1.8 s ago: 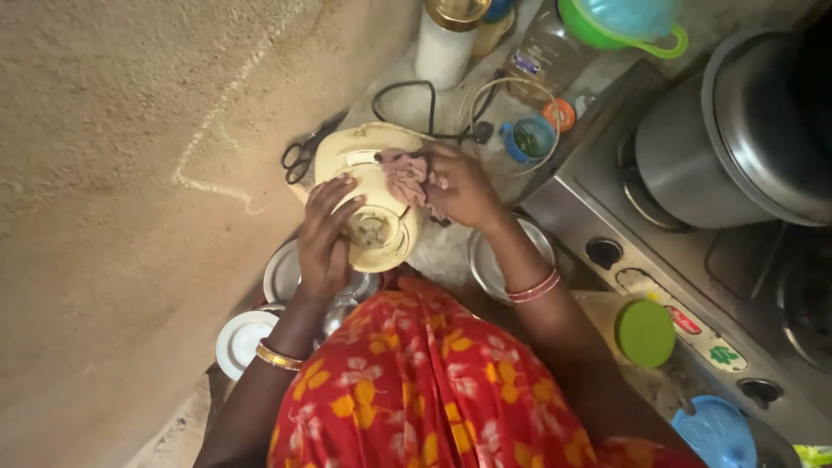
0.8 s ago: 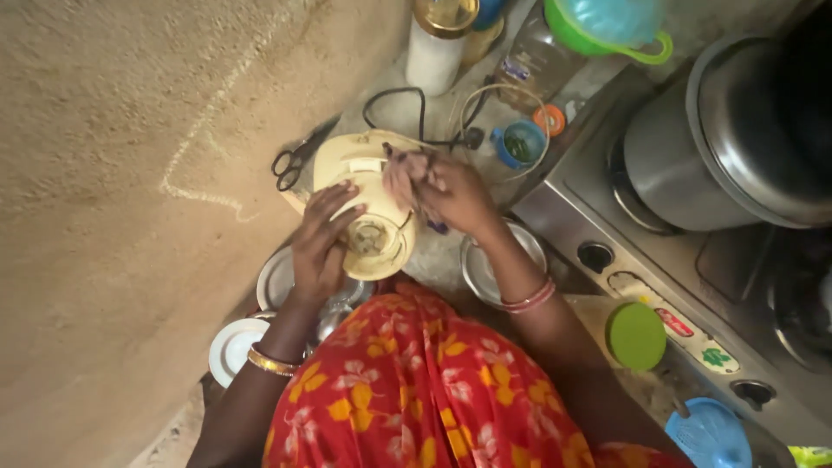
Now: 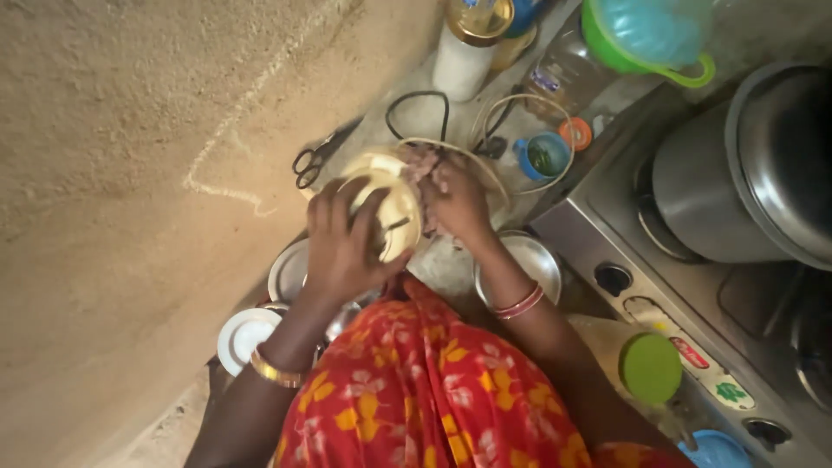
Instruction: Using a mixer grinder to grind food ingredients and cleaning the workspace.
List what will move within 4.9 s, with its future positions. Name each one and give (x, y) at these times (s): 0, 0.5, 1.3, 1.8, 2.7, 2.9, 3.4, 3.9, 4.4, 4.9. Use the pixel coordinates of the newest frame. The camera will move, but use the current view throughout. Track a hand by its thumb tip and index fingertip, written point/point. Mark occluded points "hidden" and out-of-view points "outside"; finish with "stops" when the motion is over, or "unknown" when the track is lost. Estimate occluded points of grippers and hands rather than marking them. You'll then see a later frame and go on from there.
cream mixer grinder base: (382, 198) (383, 210) (374, 212) (366, 217) (362, 240) (362, 240) (371, 212) (379, 202) stops
pink cleaning cloth: (425, 175) (465, 194) (420, 181) (404, 209) (444, 137) (371, 149) (346, 133) (349, 185) (364, 147) (349, 153)
left hand: (407, 250)/(382, 188) (407, 216)/(453, 154) (382, 160)/(392, 135) (376, 161)/(386, 134) (399, 193)/(387, 148) (381, 192)/(370, 140) (343, 171)/(343, 138) (351, 214)/(347, 186) (354, 175)/(354, 139) (343, 178)/(348, 144)
right hand: (425, 182)/(426, 170) (462, 189)/(464, 188) (424, 211)/(430, 179) (405, 228)/(412, 204) (432, 148)/(439, 127) (418, 157)/(407, 152) (417, 155)/(412, 128) (424, 165)/(423, 133) (424, 170)/(418, 125) (423, 169)/(416, 125)

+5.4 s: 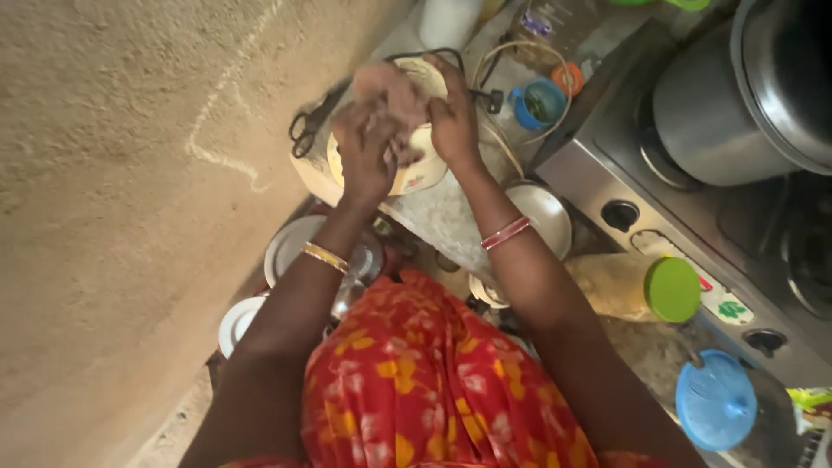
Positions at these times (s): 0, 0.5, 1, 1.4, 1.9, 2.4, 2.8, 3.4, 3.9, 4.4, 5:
cream mixer grinder base: (406, 140) (411, 137) (401, 144) (396, 145) (395, 140) (389, 136) (390, 143) (388, 140) (399, 142) (389, 158) (359, 146)
pink cleaning cloth: (387, 101) (375, 136) (388, 179) (399, 190) (403, 202) (383, 202) (374, 202) (359, 186) (363, 146) (380, 77) (422, 162)
left hand: (390, 157)/(392, 135) (381, 171)/(375, 152) (392, 197)/(401, 183) (401, 216)/(412, 202) (407, 228)/(426, 213) (374, 232)/(390, 220) (369, 223)/(377, 214) (364, 214)/(366, 194) (360, 175)/(356, 146) (374, 101)/(373, 54) (411, 217)/(406, 161)
right hand: (441, 113)/(432, 69) (439, 119)/(433, 76) (439, 118)/(433, 75) (437, 118)/(431, 75) (433, 118)/(426, 74) (429, 116)/(423, 72) (430, 117)/(422, 71) (432, 119)/(424, 75) (436, 120)/(424, 74) (435, 125)/(417, 76) (439, 191)/(433, 163)

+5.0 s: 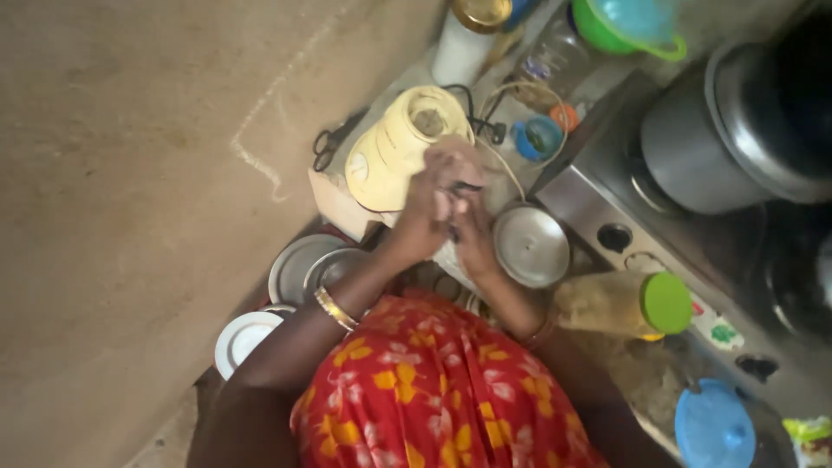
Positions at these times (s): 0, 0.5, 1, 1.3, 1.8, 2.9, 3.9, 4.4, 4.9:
cream mixer grinder base: (400, 149) (393, 158) (413, 158) (419, 157) stops
pink cleaning cloth: (455, 169) (432, 157) (454, 131) (441, 191) (462, 129) (451, 136) (458, 138) (456, 126) (454, 123)
left hand: (441, 219)/(444, 165) (433, 86)/(432, 70) (437, 85)/(440, 75) (440, 87)/(441, 81) (440, 90)/(434, 77) (441, 89)/(438, 81) (444, 86)/(446, 78) (441, 84)/(438, 62) (439, 84)/(438, 64)
right hand: (468, 197)/(462, 173) (428, 186)/(442, 143) (459, 147)/(467, 128) (449, 191)/(456, 174) (444, 144)/(450, 128) (444, 150)/(453, 128) (464, 150)/(466, 119) (460, 142)/(460, 111) (455, 142)/(458, 109)

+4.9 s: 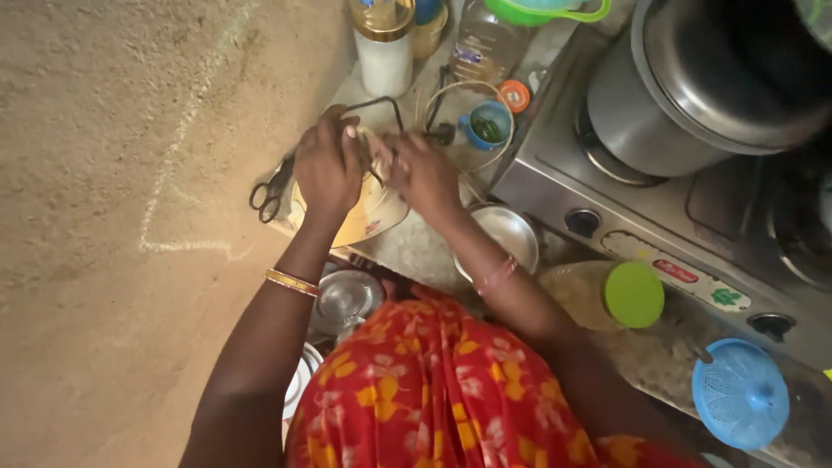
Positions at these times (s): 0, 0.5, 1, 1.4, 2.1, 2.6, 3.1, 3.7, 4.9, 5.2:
cream mixer grinder base: (360, 195) (357, 190) (363, 205) (341, 207) (340, 226) (359, 245) (362, 247) (351, 240) (359, 159) (358, 164)
pink cleaning cloth: (385, 156) (388, 145) (401, 164) (419, 205) (365, 224) (342, 177) (310, 197) (402, 125) (412, 108) (451, 151)
left hand: (349, 129)/(343, 108) (331, 140)/(309, 112) (342, 183)/(328, 148) (367, 238)/(369, 201) (387, 275)/(395, 252) (400, 282)/(408, 259) (404, 296)/(418, 272) (375, 265)/(382, 242) (321, 140)/(326, 102) (319, 142)/(331, 102)
right hand: (393, 174)/(384, 141) (389, 154)/(384, 131) (392, 166)/(402, 140) (412, 226)/(406, 189) (369, 216)/(358, 213) (342, 189)/(335, 191) (322, 220)/(323, 223) (386, 88)/(386, 90) (390, 135)/(380, 113) (400, 147)/(393, 130)

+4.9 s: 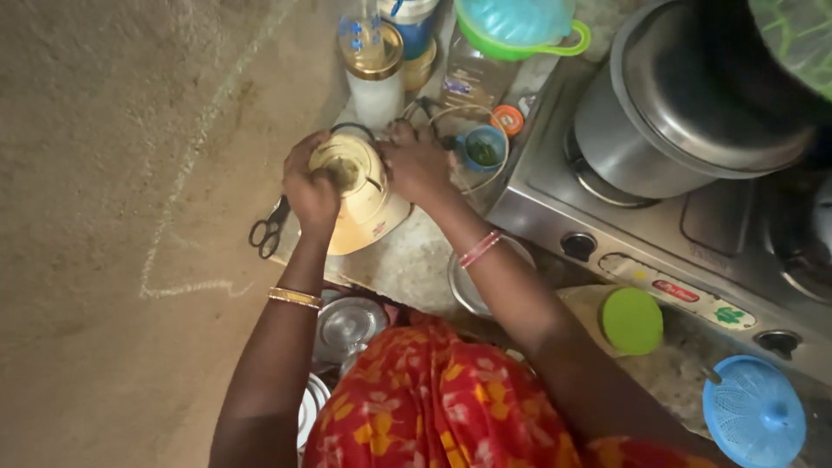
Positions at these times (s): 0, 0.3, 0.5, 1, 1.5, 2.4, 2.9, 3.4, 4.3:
cream mixer grinder base: (356, 192) (355, 197) (356, 203) (358, 219) (357, 213) (366, 211) (370, 213) (403, 199) hidden
pink cleaning cloth: (406, 140) (446, 180) (448, 207) (407, 190) (401, 213) (409, 242) (394, 259) (498, 320) outside
plastic jar with green lid: (611, 319) (611, 319) (611, 319) (611, 319) (611, 319) (611, 319) (611, 319) (611, 319) outside
left hand: (318, 175)/(322, 139) (317, 177)/(327, 139) (317, 177)/(327, 143) (338, 178)/(342, 146) (329, 158)/(339, 146) (332, 155)/(341, 142) (332, 156)/(337, 141) (461, 255)/(459, 232) outside
right hand: (386, 167)/(375, 146) (396, 178)/(388, 160) (401, 191)/(402, 178) (401, 188)/(406, 168) (398, 195)/(396, 176) (400, 216)/(399, 200) (389, 244)/(390, 226) (497, 304)/(497, 288) outside

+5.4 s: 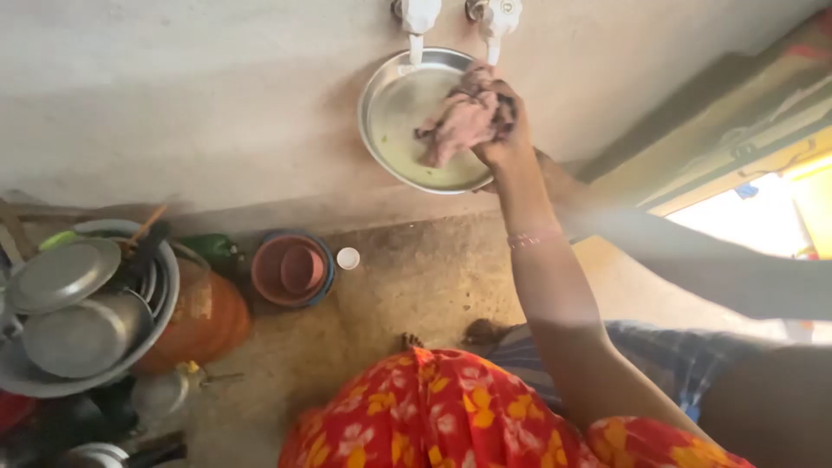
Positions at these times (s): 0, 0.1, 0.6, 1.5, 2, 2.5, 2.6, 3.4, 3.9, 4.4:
pink cleaning cloth: (465, 120) (437, 123) (412, 143) (402, 99) (397, 74) (390, 85) (392, 70) (398, 86) (398, 115) (382, 119)
white tap knob: (419, 10) (419, 10) (414, 22) outside stops
left hand: (334, 202)/(339, 149) (336, 185)/(345, 134) (426, 55)/(408, 32) (377, 85)/(371, 63) (364, 35)/(378, 38) (368, 47)/(379, 55) (357, 38)/(375, 47) (367, 42)/(382, 50) (397, 116)/(406, 94) (379, 139)/(375, 134)
right hand: (495, 80)/(482, 68) (468, 90)/(457, 78) (416, 104)/(407, 104) (434, 78)/(413, 77) (421, 44)/(410, 33) (407, 48)/(391, 56) (407, 51)/(389, 53) (384, 80)/(377, 80) (393, 140)/(388, 114) (382, 126)/(385, 106)

